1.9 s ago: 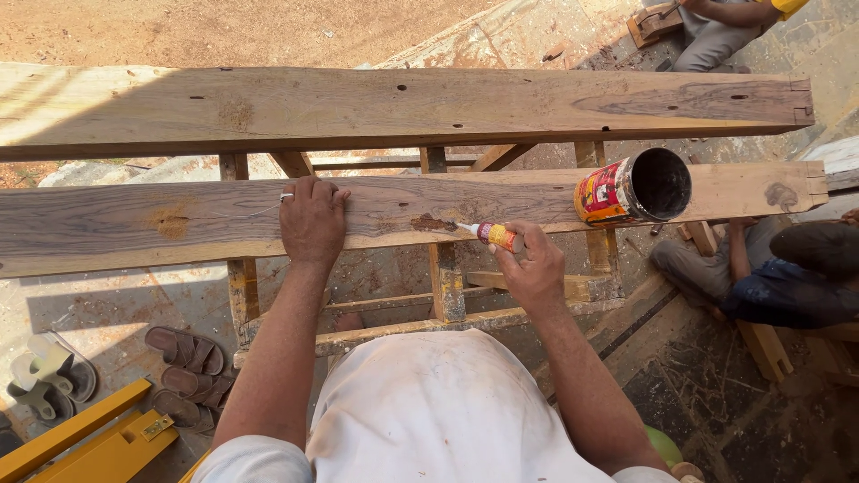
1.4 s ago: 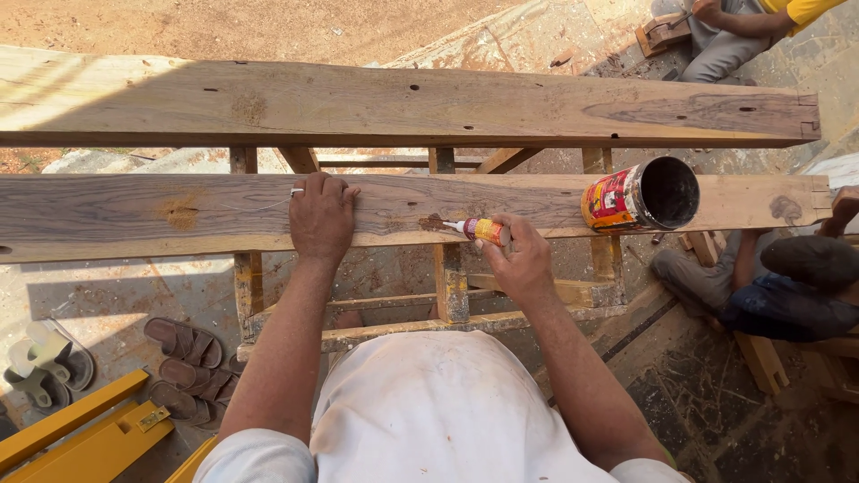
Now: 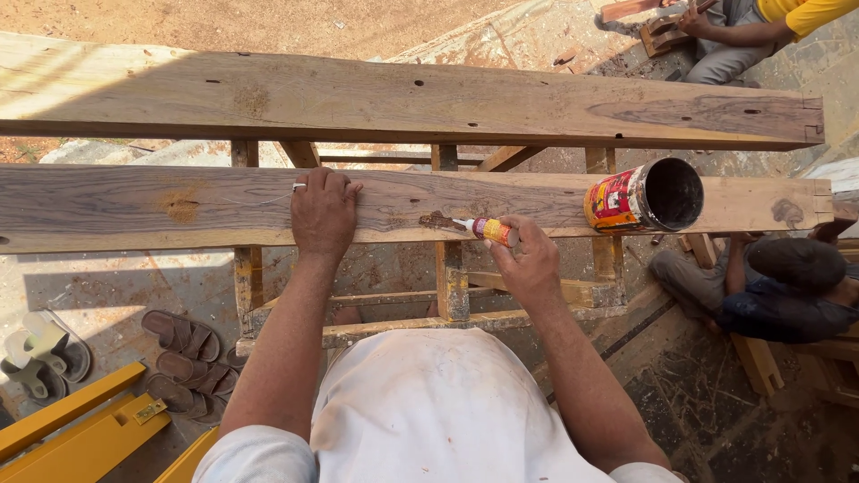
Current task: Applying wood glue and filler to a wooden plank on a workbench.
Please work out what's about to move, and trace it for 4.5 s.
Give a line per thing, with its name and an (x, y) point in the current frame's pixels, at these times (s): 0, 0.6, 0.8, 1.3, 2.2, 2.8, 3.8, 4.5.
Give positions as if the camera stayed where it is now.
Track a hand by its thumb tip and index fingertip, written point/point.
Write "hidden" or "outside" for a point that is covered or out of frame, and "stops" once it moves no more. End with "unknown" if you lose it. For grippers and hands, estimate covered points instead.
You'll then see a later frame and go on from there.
small glue bottle with white nozzle: (493, 229) (482, 226) (481, 224) (512, 236) (438, 288) (428, 305) (354, 328) (351, 320)
left hand: (359, 186)/(343, 185) (359, 186)/(341, 186) (359, 186)/(342, 186) (356, 184)/(341, 184) (458, 304)/(449, 282) (449, 317)/(435, 297) (375, 336)/(362, 322) (373, 328)/(360, 312)
right hand: (488, 243)/(504, 220) (482, 238)/(496, 216) (481, 237)/(495, 215) (508, 247)/(526, 229) (589, 247)/(586, 232) (606, 190)/(613, 187) (442, 215)/(435, 211) (464, 246)/(473, 214)

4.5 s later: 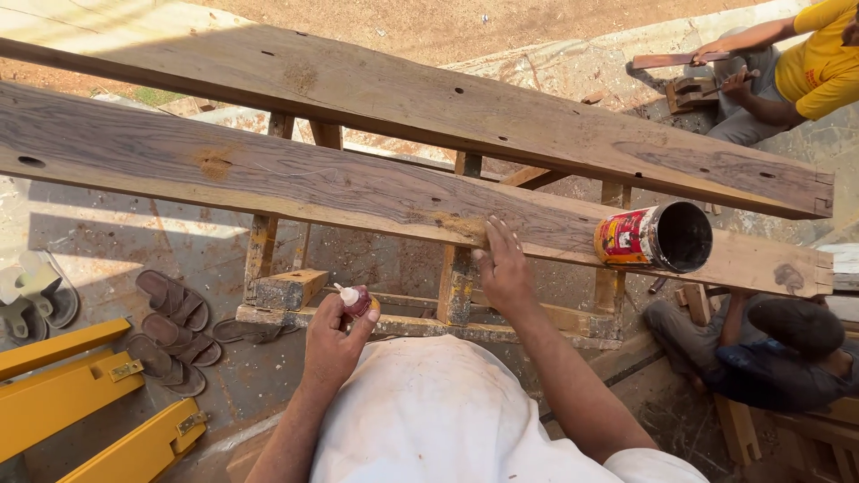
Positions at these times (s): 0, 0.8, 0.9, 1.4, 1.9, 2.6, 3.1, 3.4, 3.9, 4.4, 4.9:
small glue bottle with white nozzle: (356, 301) (333, 302) (340, 301) (348, 294) (330, 298) (307, 296) (335, 323) (367, 331) (410, 306) (450, 278) (470, 308)
tiny white cap: hidden hidden hidden hidden hidden hidden hidden hidden hidden (350, 247) (371, 199)
left hand: (375, 312)/(365, 295) (350, 314)/(341, 295) (357, 312)/(348, 293) (363, 307)/(355, 288) (348, 310)/(342, 292) (321, 313)/(313, 292) (349, 342)/(339, 323) (384, 348)/(374, 328) (414, 321)/(407, 297) (353, 245)/(363, 228) (365, 202)/(377, 168)
right hand: (475, 250)/(489, 222) (462, 238)/(490, 206) (430, 241)/(458, 201) (474, 261)/(515, 229) (431, 256)/(470, 217) (504, 268)/(513, 252) (499, 273)/(509, 260) (460, 298)/(459, 280) (413, 329)/(408, 302) (433, 299)/(441, 275) (449, 320)/(465, 301)

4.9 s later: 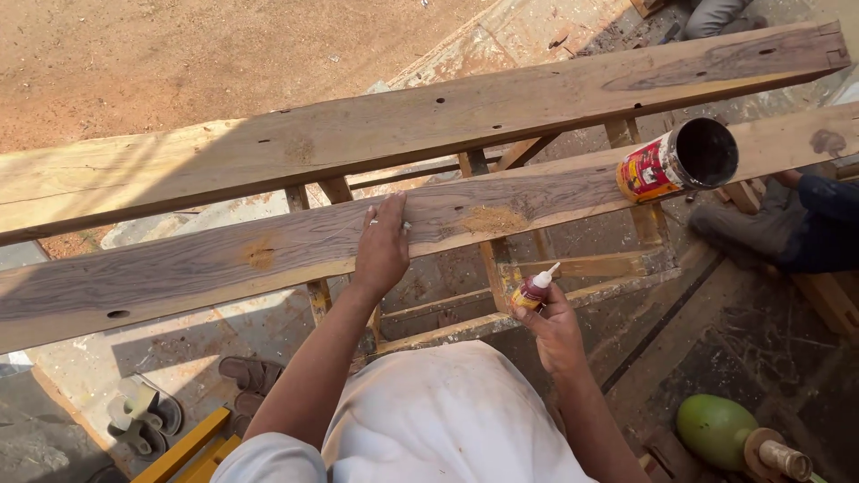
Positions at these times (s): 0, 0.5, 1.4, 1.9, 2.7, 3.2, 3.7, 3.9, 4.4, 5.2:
small glue bottle with white nozzle: (533, 290) (509, 270) (486, 278) (477, 281) (468, 295) (477, 289) (470, 295) (455, 294) (376, 303) (308, 249)
left hand: (402, 232)/(402, 198) (318, 287)/(255, 274) (291, 276)/(237, 242) (308, 285)/(255, 254) (315, 286)/(272, 242) (301, 285)/(254, 243) (302, 281)/(232, 243) (306, 277)/(248, 233) (280, 324)/(261, 261) (188, 288)/(132, 254)
right hand: (518, 308)/(525, 285) (499, 290)/(504, 265) (474, 297)/(479, 271) (465, 302)/(471, 277) (457, 315)/(463, 287) (469, 313)/(471, 286) (462, 317)/(462, 292) (449, 316)/(451, 291) (364, 323)/(377, 300) (314, 258)/(322, 237)

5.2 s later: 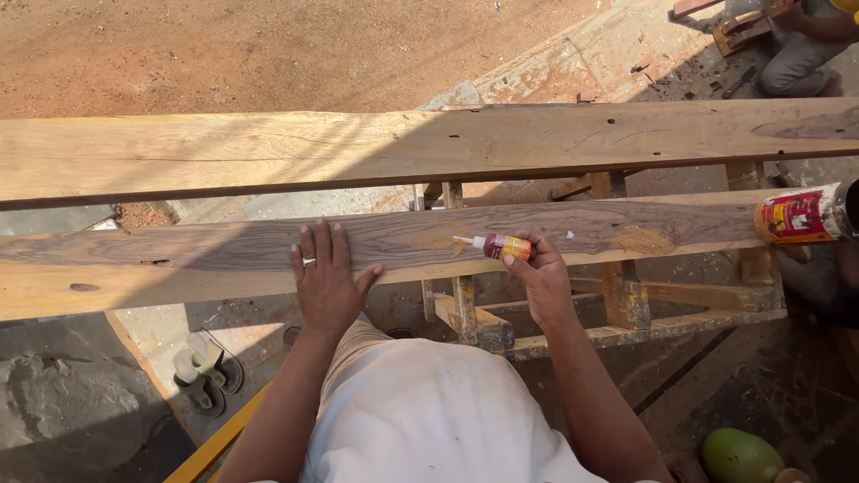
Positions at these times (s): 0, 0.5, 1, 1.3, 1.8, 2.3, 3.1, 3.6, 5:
small glue bottle with white nozzle: (502, 247) (479, 244) (472, 242) (472, 244) (471, 244) (478, 243) (482, 244) (492, 242) (491, 245)
right hand: (510, 257)/(516, 238) (477, 255)/(489, 230) (471, 254)/(482, 228) (471, 256)/(483, 231) (471, 257)/(482, 231) (475, 255)/(487, 231) (480, 257)/(492, 232) (490, 255)/(503, 230) (489, 257)/(502, 233)

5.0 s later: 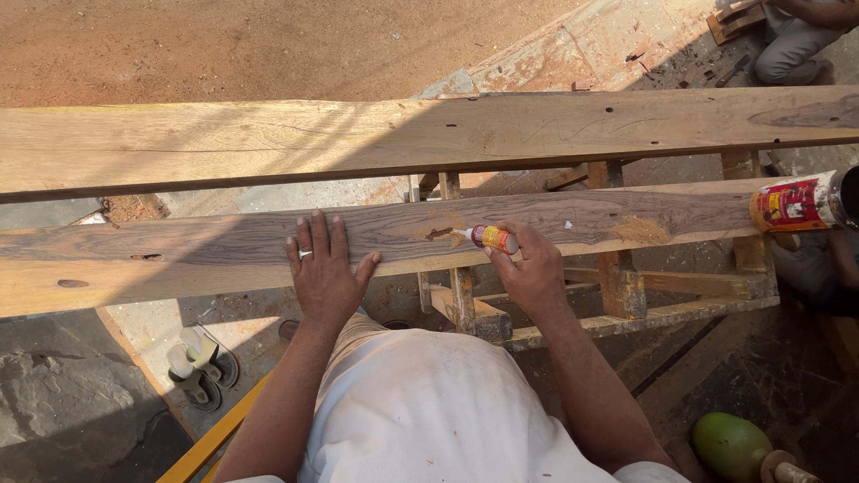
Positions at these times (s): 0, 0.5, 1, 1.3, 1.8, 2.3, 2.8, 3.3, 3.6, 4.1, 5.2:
small glue bottle with white nozzle: (491, 237) (494, 238) (490, 237) (479, 238) (486, 236) (483, 237) (477, 250) (399, 291) (373, 291) (375, 288) (387, 280)
left hand: (375, 256)/(334, 221) (375, 256)/(334, 221) (376, 256)/(335, 221) (376, 256)/(335, 221) (376, 256)/(335, 221) (377, 255)/(335, 221) (401, 283)/(382, 255) (416, 310)/(408, 274) (391, 307)/(377, 272) (391, 306)/(375, 271) (403, 300)/(387, 263)
right hand: (490, 249)/(502, 225) (492, 250)/(504, 225) (488, 250)/(499, 226) (479, 251)/(488, 225) (485, 249)/(495, 224) (483, 250)/(494, 225) (486, 259)/(491, 238) (436, 291)/(439, 268) (429, 270)/(473, 221) (432, 291)/(464, 236) (429, 281)/(449, 220)

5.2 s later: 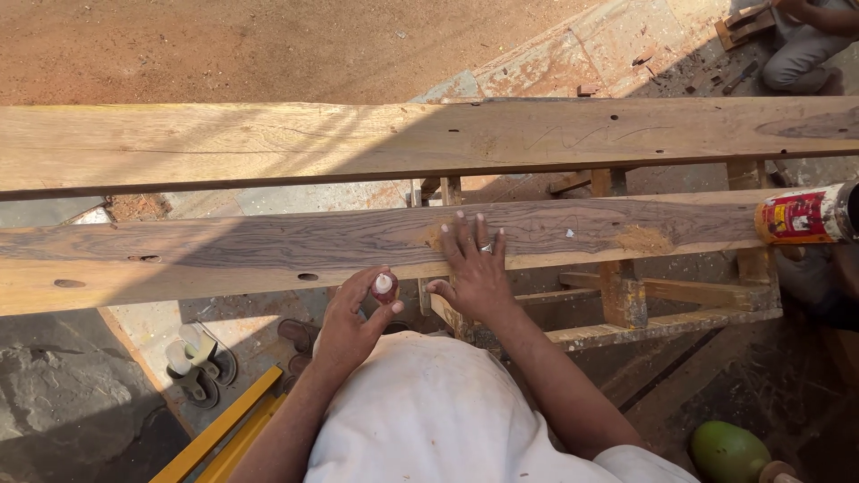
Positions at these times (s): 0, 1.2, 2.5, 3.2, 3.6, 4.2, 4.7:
small glue bottle with white nozzle: (384, 287) (375, 296) (434, 344) (349, 305) (265, 303) (213, 361) (170, 337)
open red and yellow tin of sawdust: (812, 216) (812, 216) outside (542, 232) (527, 224) stops
left hand: (399, 307)/(384, 270) (387, 314)/(369, 279) (450, 356)/(432, 328) (367, 322)/(354, 290) (283, 317)/(265, 286) (238, 363)/(205, 342) (198, 344)/(166, 317)
right hand: (427, 288)/(448, 226) (430, 289)/(453, 233) (835, 231)/(852, 226) (540, 275)/(545, 255) (529, 221)/(532, 221) (533, 211)/(539, 207) (295, 286)/(303, 274)

